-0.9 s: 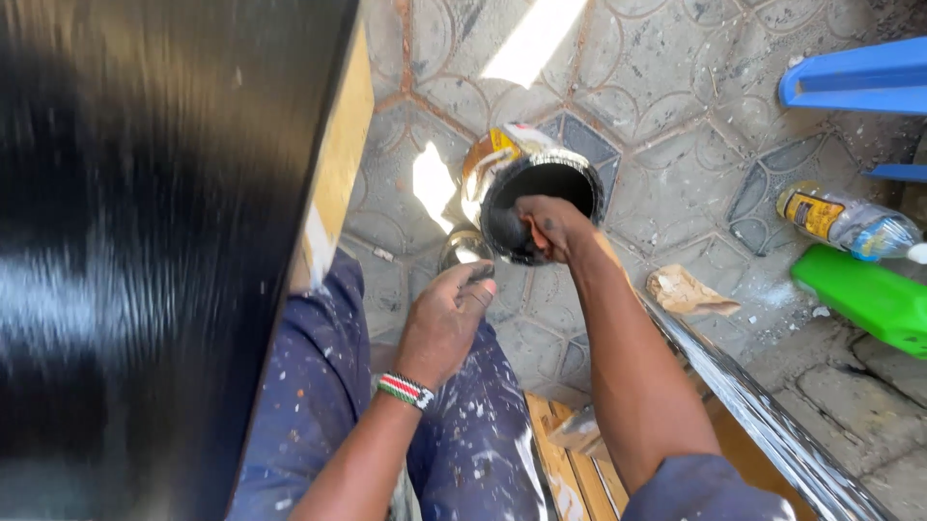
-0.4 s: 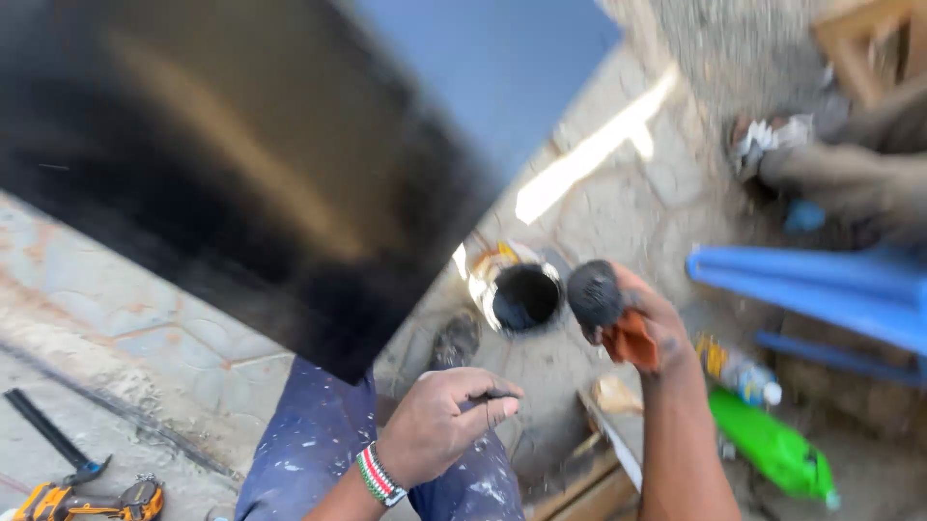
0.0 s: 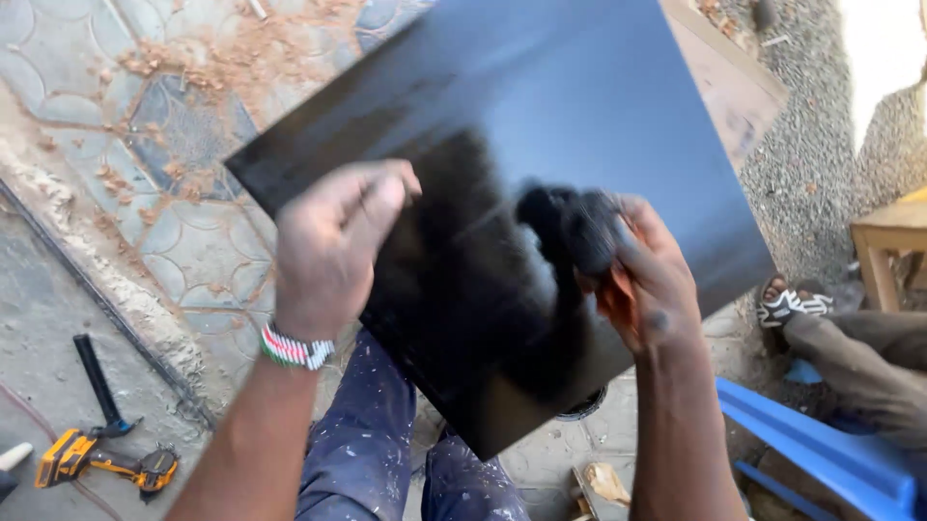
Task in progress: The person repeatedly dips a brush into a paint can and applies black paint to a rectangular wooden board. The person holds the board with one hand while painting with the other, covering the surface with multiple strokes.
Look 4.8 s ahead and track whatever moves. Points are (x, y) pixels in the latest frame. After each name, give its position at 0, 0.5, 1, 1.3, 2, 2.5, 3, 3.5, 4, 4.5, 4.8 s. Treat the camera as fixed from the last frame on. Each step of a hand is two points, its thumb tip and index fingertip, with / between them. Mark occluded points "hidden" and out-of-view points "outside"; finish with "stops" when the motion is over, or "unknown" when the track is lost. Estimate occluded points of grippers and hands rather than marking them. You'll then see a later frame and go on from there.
paint-soaked orange rag pad: (594, 249) (577, 51) (626, 29) (343, 232) outside (445, 92) (316, 175) (429, 64) (323, 65) (414, 218) (727, 207)
left hand: (399, 187)/(418, 186) (315, 20)/(317, 68) (324, 24)/(311, 64) (349, 32)/(295, 54) outside/(303, 69) outside/(302, 48) outside/(346, 32) outside outside (119, 107)/(169, 105) (246, 194)/(275, 231)
right hand: (616, 225)/(608, 221) (551, 79)/(547, 76) (623, 33)/(620, 39) (357, 254)/(354, 277) (605, 24)/(594, 36) (468, 143)/(461, 146) (344, 195)/(335, 203) (448, 65)/(438, 62) (307, 95)/(299, 86) (406, 209)/(418, 196) (701, 234)/(730, 211)

